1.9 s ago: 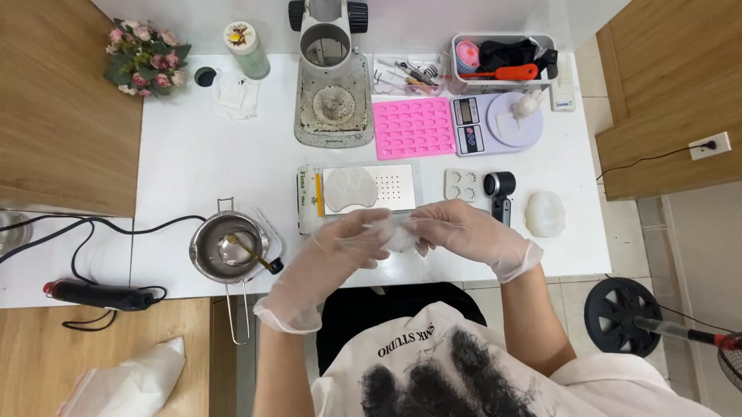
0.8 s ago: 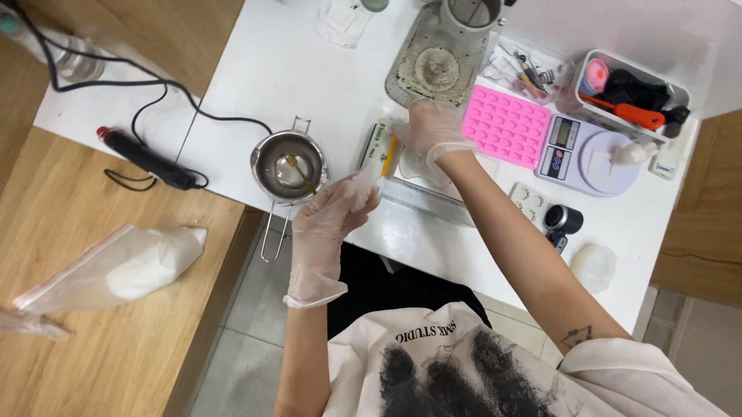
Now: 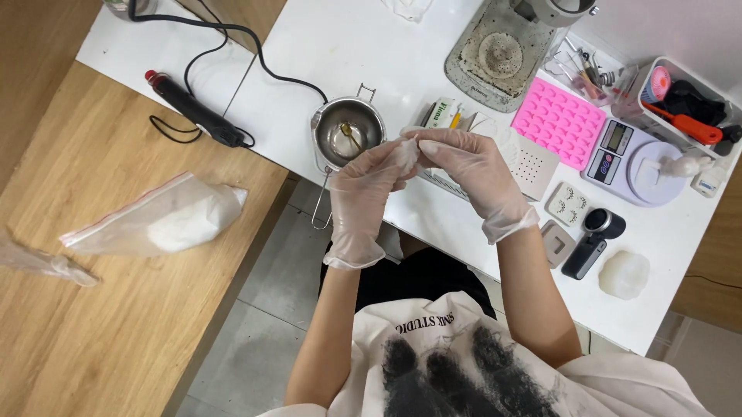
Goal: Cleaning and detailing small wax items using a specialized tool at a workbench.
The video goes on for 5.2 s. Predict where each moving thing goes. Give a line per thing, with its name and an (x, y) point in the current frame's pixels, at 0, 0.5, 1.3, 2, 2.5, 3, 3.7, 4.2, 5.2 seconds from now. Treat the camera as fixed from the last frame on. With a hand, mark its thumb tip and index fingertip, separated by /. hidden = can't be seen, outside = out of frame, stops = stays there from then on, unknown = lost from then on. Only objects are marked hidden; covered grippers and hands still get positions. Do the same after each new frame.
small white wax piece: (405, 154) (393, 158) (370, 151) (383, 139) (435, 142) (433, 128) (429, 123) stops
yellow sculpting tool with white tips: (453, 123) (453, 123) (453, 123) (445, 101) (478, 126) (493, 125) (475, 128) (468, 136) (478, 138)
left hand: (402, 157)/(401, 144) (386, 160)/(387, 148) (370, 159)/(365, 143) (393, 155)/(384, 123) (439, 158)/(444, 125) (421, 132)/(430, 151) (424, 119)/(444, 133) (418, 120)/(437, 133) (427, 127)/(433, 143)
right hand: (427, 145)/(409, 136) (418, 151)/(400, 142) (453, 117)/(464, 111) (445, 120)/(458, 114) (442, 147)/(442, 132) (450, 129)/(449, 127) (437, 133)/(439, 119) (427, 136)/(430, 122) (440, 131)/(437, 123)

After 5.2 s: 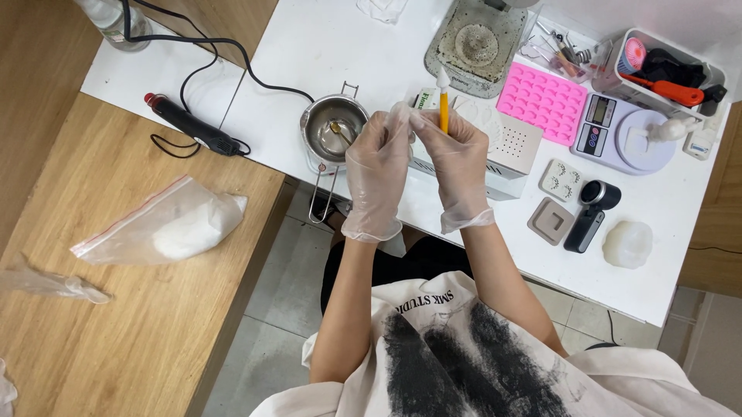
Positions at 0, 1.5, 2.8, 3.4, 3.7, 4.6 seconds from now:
small white wax piece: (401, 117) (404, 118) (403, 119) (397, 128) (389, 129) (382, 130)
yellow sculpting tool with white tips: (444, 114) (437, 124) (433, 129) (431, 135) (419, 133) (408, 135)
left hand: (403, 117)/(411, 133) (394, 112)/(414, 133) (389, 118)/(400, 104) (383, 121)/(399, 110) (376, 121)/(391, 112) (369, 125)/(391, 118)
right hand: (417, 121)/(414, 115) (411, 128)/(411, 117) (406, 127)/(409, 118) (402, 133)/(407, 121) (395, 132)/(399, 119) (386, 133)/(388, 127)

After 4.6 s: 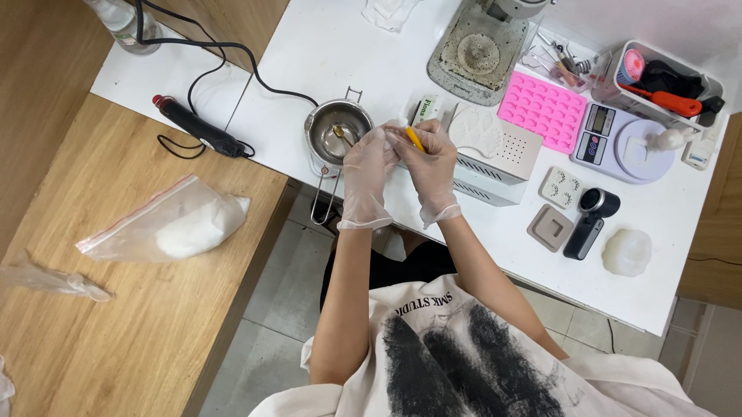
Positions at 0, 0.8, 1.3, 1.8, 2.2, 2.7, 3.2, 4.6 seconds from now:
small white wax piece: (390, 134) (372, 128) (364, 126) (376, 146) (394, 126) (393, 124) (404, 145) (357, 149)
yellow sculpting tool with white tips: (415, 140) (420, 123) (442, 120) (457, 126) (463, 123) (443, 132) (442, 123) (441, 140)
left hand: (377, 129)/(399, 123) (363, 125)/(372, 116) (360, 123)/(380, 106) (365, 148)/(410, 115) (381, 112)/(399, 97) (381, 125)/(374, 95) (384, 129)/(397, 123) (355, 153)/(355, 137)
right hand: (393, 138)/(395, 132) (422, 115)/(396, 114) (446, 114)/(411, 117) (463, 112)/(424, 118) (478, 110)/(434, 118) (450, 113)/(411, 120) (420, 127)/(416, 133) (452, 122)/(429, 102)

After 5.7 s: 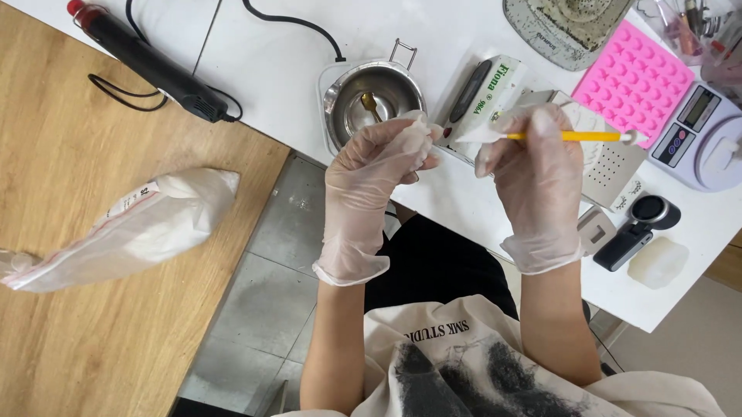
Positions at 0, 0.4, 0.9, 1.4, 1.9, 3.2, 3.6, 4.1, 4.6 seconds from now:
small white wax piece: (417, 136) (417, 130) (412, 126) (415, 129) (424, 130) (429, 128) (431, 128) (431, 126) (425, 125)
yellow sculpting tool with white tips: (556, 136) (544, 146) (522, 144) (522, 143) (531, 144) (531, 153) (529, 155) (521, 150) (514, 148)
left hand: (417, 146)/(419, 122) (414, 136)/(414, 116) (412, 137)/(406, 111) (410, 131)/(407, 107) (421, 141)/(410, 110) (428, 144)/(419, 109) (430, 140)/(424, 112) (426, 135)/(422, 112) (422, 130)/(423, 110)
right hand: (562, 111)/(515, 139) (493, 128)/(503, 119) (492, 129)/(488, 116) (499, 137)/(497, 121) (529, 118)/(500, 126) (503, 131)/(503, 142) (500, 132)/(503, 144) (497, 128)/(496, 144) (489, 125)/(488, 142)

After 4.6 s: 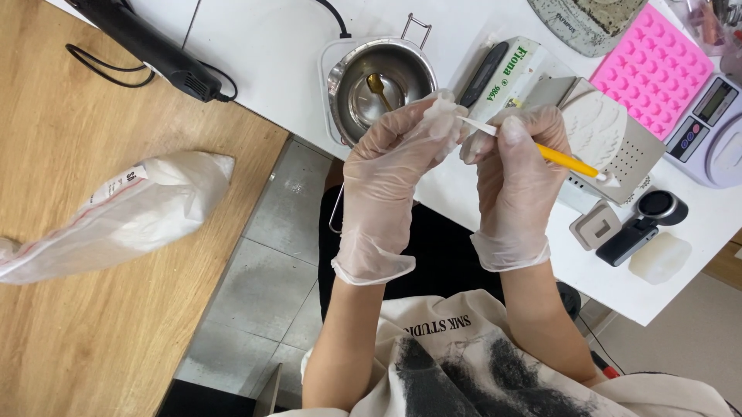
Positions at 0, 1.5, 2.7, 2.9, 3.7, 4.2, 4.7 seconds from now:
small white wax piece: (443, 119) (397, 106) (391, 108) (396, 110) (403, 107) (406, 107) (400, 111)
yellow sculpting tool with white tips: (540, 149) (515, 129) (503, 131) (508, 133) (507, 136) (512, 139) (518, 128)
left hand: (441, 127)/(441, 101) (401, 114)/(394, 82) (389, 116)/(386, 88) (399, 118)/(392, 86) (408, 119)/(402, 88) (406, 115)/(404, 87) (402, 114)/(399, 92)
right hand: (515, 122)/(511, 139) (470, 97)/(482, 112) (455, 101)/(466, 116) (465, 102)/(477, 119) (461, 103)/(473, 120) (468, 103)/(475, 120) (470, 101)/(483, 109)

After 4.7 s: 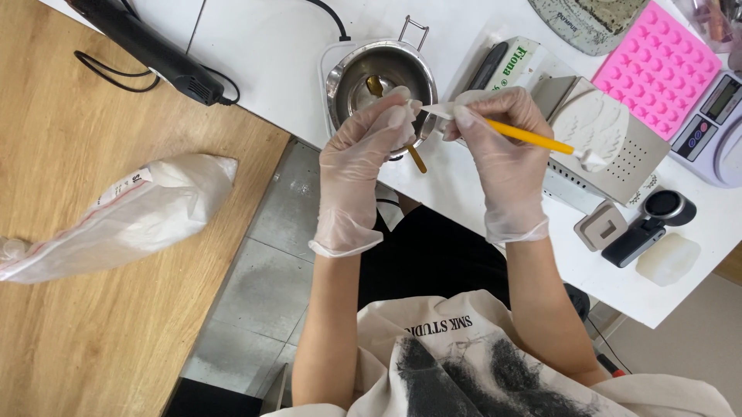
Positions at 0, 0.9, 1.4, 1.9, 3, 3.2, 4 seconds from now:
small white wax piece: (401, 116) (400, 120) (399, 125) (393, 123) (389, 107) stops
yellow sculpting tool with white tips: (516, 132) (536, 86) (532, 82) (516, 79) (509, 117) (505, 121) (500, 115)
left hand: (403, 119)/(400, 97) (402, 115)/(403, 96) (404, 120)/(407, 102) (397, 119)/(401, 99) (391, 104)/(386, 88) (395, 107)/(391, 87) (396, 113)/(392, 86)
right hand: (469, 106)/(482, 114) (465, 93)/(464, 98) (463, 91)/(462, 96) (446, 90)/(446, 98) (449, 93)/(450, 105) (449, 91)/(451, 106) (444, 86)/(446, 104)

